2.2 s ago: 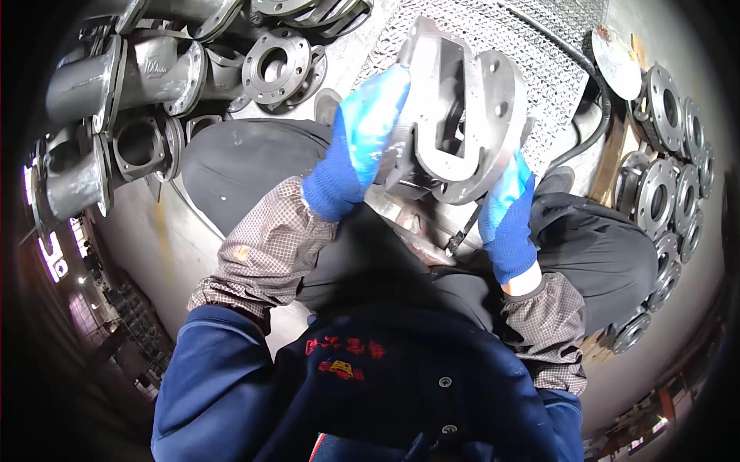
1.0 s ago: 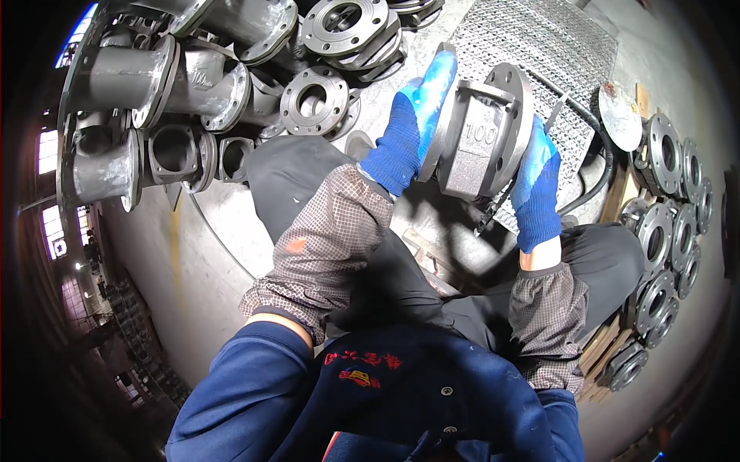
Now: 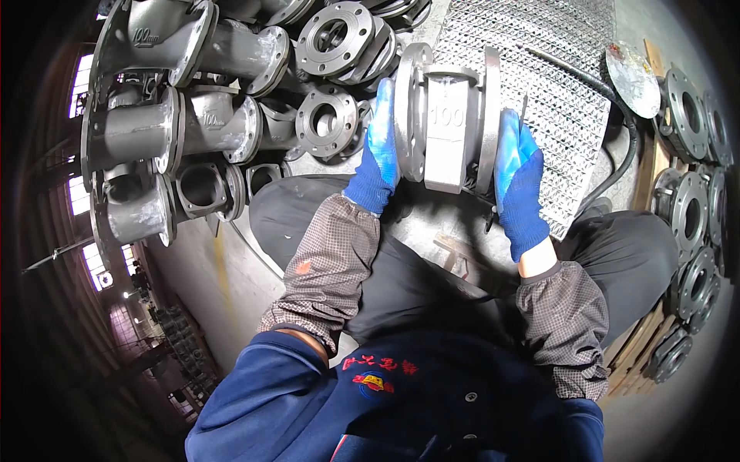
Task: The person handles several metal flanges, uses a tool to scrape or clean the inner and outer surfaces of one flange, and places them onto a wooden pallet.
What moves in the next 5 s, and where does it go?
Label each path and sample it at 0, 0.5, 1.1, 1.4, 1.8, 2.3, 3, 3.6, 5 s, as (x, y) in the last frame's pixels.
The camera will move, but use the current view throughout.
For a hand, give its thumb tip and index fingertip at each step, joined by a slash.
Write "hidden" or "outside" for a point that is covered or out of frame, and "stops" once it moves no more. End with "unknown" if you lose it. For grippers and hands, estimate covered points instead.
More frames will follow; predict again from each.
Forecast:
grey double-flanged metal valve body: (447, 120) (485, 150) (502, 158) (498, 143) (480, 127) (463, 122) (482, 145) (501, 130) (465, 119)
long thin metal scraper: (523, 113) (555, 146) (576, 145) (573, 120) (560, 93) (534, 123) (551, 98) (575, 108) (545, 80)
left hand: (382, 84)/(410, 78) (419, 102)/(453, 123) (462, 99)/(488, 126) (456, 76)/(470, 87) (424, 63)/(446, 74) (396, 78)/(424, 78) (405, 85)/(434, 80) (415, 52)/(460, 49) (414, 47)/(434, 51)
right hand: (509, 117)/(499, 115) (529, 154)/(523, 145) (559, 142)/(534, 130) (559, 118)/(534, 106) (539, 97)/(519, 99) (519, 120)/(500, 131) (539, 115)/(517, 107) (540, 125)/(539, 101) (528, 84)/(497, 110)

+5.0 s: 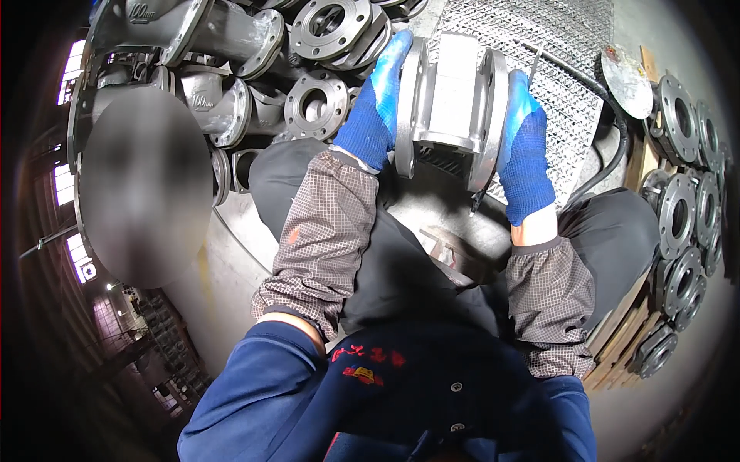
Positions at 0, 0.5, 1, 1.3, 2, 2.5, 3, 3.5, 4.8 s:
grey double-flanged metal valve body: (452, 106) (440, 102) (462, 112) (464, 108) (469, 109) (469, 110) (471, 109) (467, 110) (464, 110)
long thin metal scraper: (533, 72) (515, 72) (498, 148) (492, 151) (491, 154) (481, 146) (480, 152) (481, 143) (452, 167)
left hand: (405, 34)/(424, 39) (391, 37)/(415, 38) (385, 63)/(423, 64) (388, 62)/(423, 70) (390, 62)/(424, 75) (389, 63)/(418, 71) (390, 64)/(417, 76) (391, 64)/(417, 67) (387, 65)/(418, 70)
right hand: (517, 74)/(484, 99) (503, 85)/(498, 81) (519, 169)/(515, 139) (510, 172)/(503, 143) (526, 186)/(493, 145) (525, 179)/(482, 137) (533, 188)/(493, 141) (528, 179)/(484, 139) (472, 182)/(448, 135)

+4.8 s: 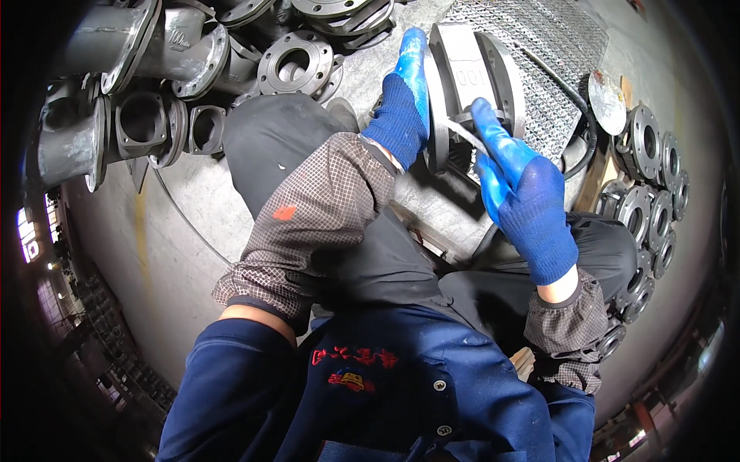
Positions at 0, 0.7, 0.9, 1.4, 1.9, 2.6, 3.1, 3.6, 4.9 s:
grey double-flanged metal valve body: (472, 95) (478, 91) (463, 90) (463, 97) (485, 126) (485, 141) (450, 119) (479, 114) (494, 123)
long thin metal scraper: (474, 141) (539, 113) (539, 118) (524, 122) (614, 151) (559, 133) (523, 125) (543, 141) (565, 122)
left hand: (413, 33)/(431, 47) (487, 110)/(475, 69) (501, 223)/(504, 216) (419, 57)/(426, 47) (536, 143)/(507, 93) (440, 86)/(430, 92) (443, 76)/(433, 67) (442, 34)/(449, 16) (464, 77)/(477, 66)
right hand: (488, 158)/(479, 110) (525, 120)/(520, 98) (526, 123)/(516, 106) (512, 123)/(497, 117) (597, 137)/(583, 133) (548, 143)/(547, 140) (508, 121)/(493, 131) (529, 131)/(518, 117) (539, 124)/(529, 117)

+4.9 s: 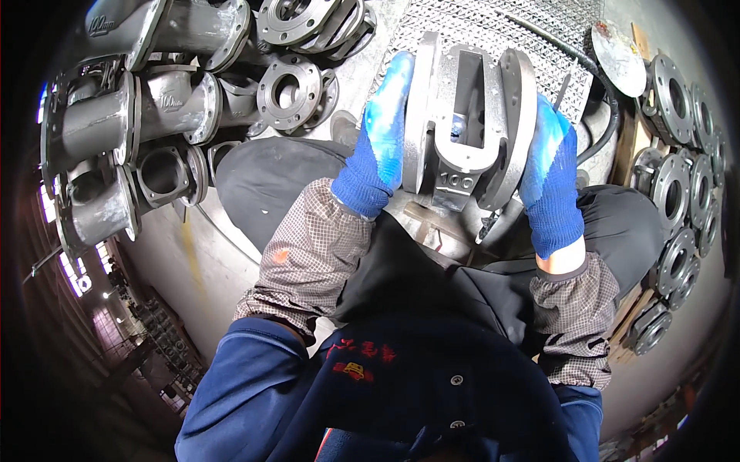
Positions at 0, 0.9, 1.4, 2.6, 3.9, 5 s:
grey double-flanged metal valve body: (467, 121) (421, 118) (448, 128) (492, 127) (481, 124) (488, 125)
long thin metal scraper: (560, 98) (503, 72) (543, 95) hidden (540, 79) (535, 82)
left hand: (410, 83)/(432, 60) (422, 131)/(399, 57) (370, 80)/(419, 70) (459, 54)/(470, 57) (437, 58)/(465, 43) (492, 74)/(494, 66)
right hand: (526, 108)/(517, 100) (480, 80)/(473, 84) (517, 97)/(498, 100) (523, 106)/(523, 79) (560, 84)/(544, 65) (601, 88)/(536, 72)

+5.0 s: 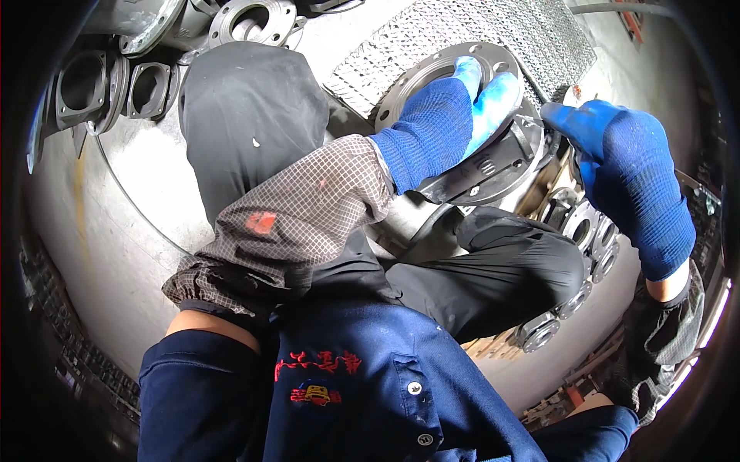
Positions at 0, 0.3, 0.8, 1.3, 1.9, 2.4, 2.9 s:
long thin metal scraper: (543, 119) (675, 180) (665, 199) (654, 211) (648, 216) (643, 234) (646, 223)
left hand: (500, 92)/(491, 83) (493, 99)/(482, 84) (481, 71)/(514, 82) (484, 90)/(512, 95) (469, 88)/(508, 88) (470, 98)/(506, 83) (512, 100)/(496, 99)
right hand: (591, 146)/(550, 114) (584, 144)/(550, 115) (577, 156)/(554, 129) (574, 169)/(557, 149) (579, 171)/(558, 145) (576, 171)/(555, 144) (582, 174)/(551, 144)

